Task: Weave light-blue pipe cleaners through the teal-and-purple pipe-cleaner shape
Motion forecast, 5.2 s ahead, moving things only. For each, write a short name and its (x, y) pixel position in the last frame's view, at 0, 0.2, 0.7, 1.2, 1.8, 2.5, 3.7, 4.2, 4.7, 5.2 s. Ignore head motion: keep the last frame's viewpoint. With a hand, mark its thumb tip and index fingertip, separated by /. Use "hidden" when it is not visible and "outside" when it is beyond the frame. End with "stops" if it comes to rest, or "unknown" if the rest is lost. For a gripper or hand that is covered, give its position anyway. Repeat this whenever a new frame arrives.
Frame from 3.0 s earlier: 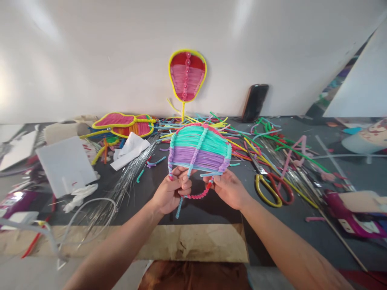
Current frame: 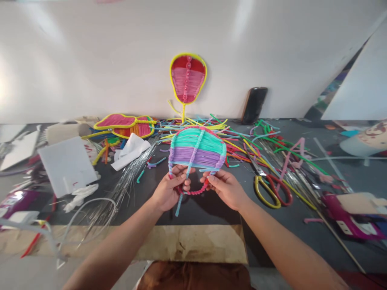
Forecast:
teal-and-purple pipe-cleaner fan: (197, 157) (205, 158) (219, 166) (197, 169) (197, 171) (208, 175) (197, 171) (199, 163) stops
left hand: (188, 175)/(188, 168) (188, 173)/(188, 164) (209, 188)/(210, 174) (183, 166)/(181, 171) (182, 171)/(181, 177) (195, 184)/(194, 182) (180, 172)/(180, 175) (175, 168)/(176, 170) (179, 170)/(178, 172) (179, 169)/(178, 172)
right hand: (209, 177)/(205, 175) (216, 175)/(211, 175) (211, 188)/(213, 193) (216, 172)/(211, 172) (210, 177)/(208, 173) (202, 188)/(200, 192) (229, 160)/(226, 157) (211, 179)/(211, 176) (208, 179)/(212, 174) (209, 178)/(213, 166)

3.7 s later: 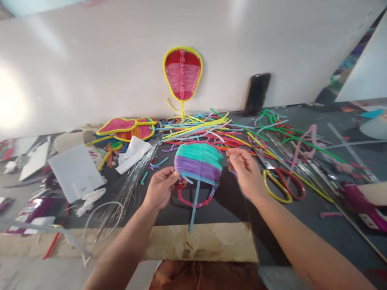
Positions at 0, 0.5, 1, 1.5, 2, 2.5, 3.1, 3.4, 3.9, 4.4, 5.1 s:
teal-and-purple pipe-cleaner fan: (198, 169) (200, 161) (201, 164) (199, 161) (201, 160) (197, 168) (205, 169) (205, 169) (204, 170) (200, 168) (205, 168)
left hand: (181, 171)/(182, 175) (175, 168)/(177, 170) (180, 170)/(179, 171) (179, 169)/(179, 171) (184, 173)/(182, 176) (188, 174)/(188, 179) (199, 185)/(198, 180) (198, 184)/(198, 180) (191, 176)/(192, 181) (181, 179)/(183, 182) (177, 178)/(179, 177)
right hand: (231, 156)/(228, 153) (213, 177)/(214, 174) (210, 178)/(214, 171) (211, 176)/(214, 164) (217, 170)/(221, 163) (212, 175)/(212, 165) (206, 180)/(206, 183) (206, 180)/(205, 182) (224, 163)/(224, 159) (219, 164)/(215, 160) (216, 170)/(216, 170)

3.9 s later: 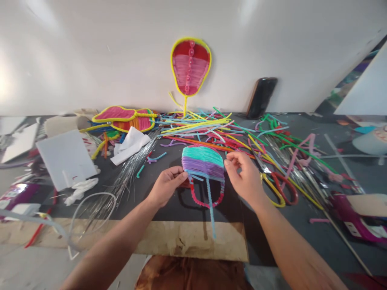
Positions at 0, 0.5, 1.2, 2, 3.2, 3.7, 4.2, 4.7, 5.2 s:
teal-and-purple pipe-cleaner fan: (203, 168) (200, 167) (205, 166) (207, 164) (206, 163) (204, 170) (204, 171) (206, 171) (210, 174)
left hand: (190, 173)/(190, 178) (181, 176)/(182, 179) (176, 174)/(177, 174) (175, 176)/(180, 172) (181, 170)/(174, 162) (187, 172)/(186, 163) (189, 173)/(187, 164) (190, 175)/(189, 164) (194, 180)/(193, 167)
right hand: (224, 163)/(224, 159) (219, 164)/(214, 159) (217, 170)/(215, 169) (218, 169)/(216, 167) (219, 166)/(219, 158) (204, 182)/(202, 178) (205, 178)/(203, 179) (205, 176)/(204, 178) (205, 179)/(206, 174)

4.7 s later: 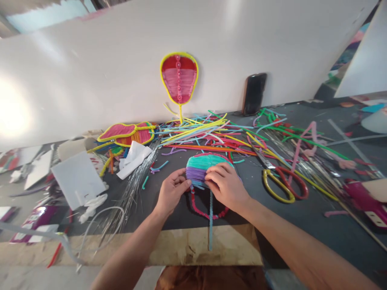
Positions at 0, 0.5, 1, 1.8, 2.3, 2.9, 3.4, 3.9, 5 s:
teal-and-purple pipe-cleaner fan: (207, 175) (211, 177) (211, 177) (212, 176) (206, 176) (214, 178) (214, 178) (212, 176) (183, 157)
left hand: (192, 180)/(190, 170) (196, 185)/(194, 172) (194, 184)/(193, 171) (195, 183)/(193, 171) (191, 178)/(190, 169) (196, 181)/(194, 173) (195, 184)/(194, 173) (193, 187)/(190, 170) (174, 177)/(170, 164)
right hand: (207, 180)/(205, 182) (207, 183)/(207, 178) (212, 182)/(204, 184) (212, 182)/(202, 181) (210, 183)/(206, 176) (200, 190)/(197, 192) (195, 198)/(193, 194) (200, 198)/(196, 192) (200, 192)/(192, 185)

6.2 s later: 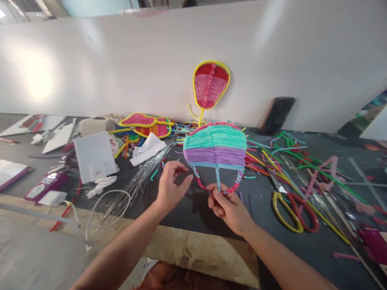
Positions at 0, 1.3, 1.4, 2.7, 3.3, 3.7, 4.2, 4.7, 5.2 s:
teal-and-purple pipe-cleaner fan: (215, 155) (210, 156) (209, 156) (214, 157) (212, 158) (207, 158) (206, 156) (199, 163) (215, 174)
left hand: (192, 176)/(185, 167) (186, 168)/(183, 170) (186, 169)/(182, 170) (191, 171)/(190, 170) (191, 170)/(191, 171) (191, 171)/(191, 169) (196, 177)/(192, 171) (194, 174)/(194, 172) (209, 189)/(209, 183)
right hand: (214, 189)/(208, 190) (212, 189)/(207, 189) (212, 190)/(207, 190) (210, 192)/(204, 193) (208, 193)/(202, 195) (209, 191)/(204, 193) (211, 190)/(205, 191) (222, 188)/(219, 192) (216, 192)/(211, 193)

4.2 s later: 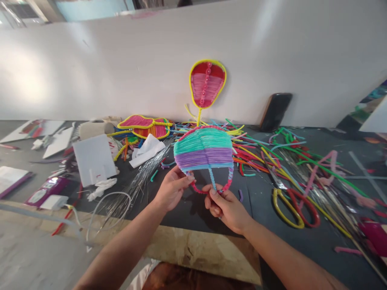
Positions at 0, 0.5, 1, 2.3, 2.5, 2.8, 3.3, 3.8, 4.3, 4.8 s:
teal-and-purple pipe-cleaner fan: (204, 155) (197, 162) (213, 172) (211, 171) (212, 170) (218, 147) (207, 154) (205, 160) (213, 166) (213, 167)
left hand: (194, 177)/(191, 170) (193, 173)/(192, 171) (208, 188)/(208, 182) (201, 180)/(200, 174) (206, 182)/(204, 174) (209, 175)/(207, 168) (205, 181)/(208, 169) (201, 175)/(204, 174) (207, 182)/(210, 178) (199, 177)/(199, 182)
right hand: (210, 189)/(204, 191) (220, 187)/(218, 190) (215, 190)/(210, 192) (227, 182)/(223, 178) (207, 207)/(211, 195) (230, 186)/(224, 188) (226, 181)/(223, 185) (231, 178)/(231, 169) (214, 191)/(209, 182) (247, 184)/(244, 171)

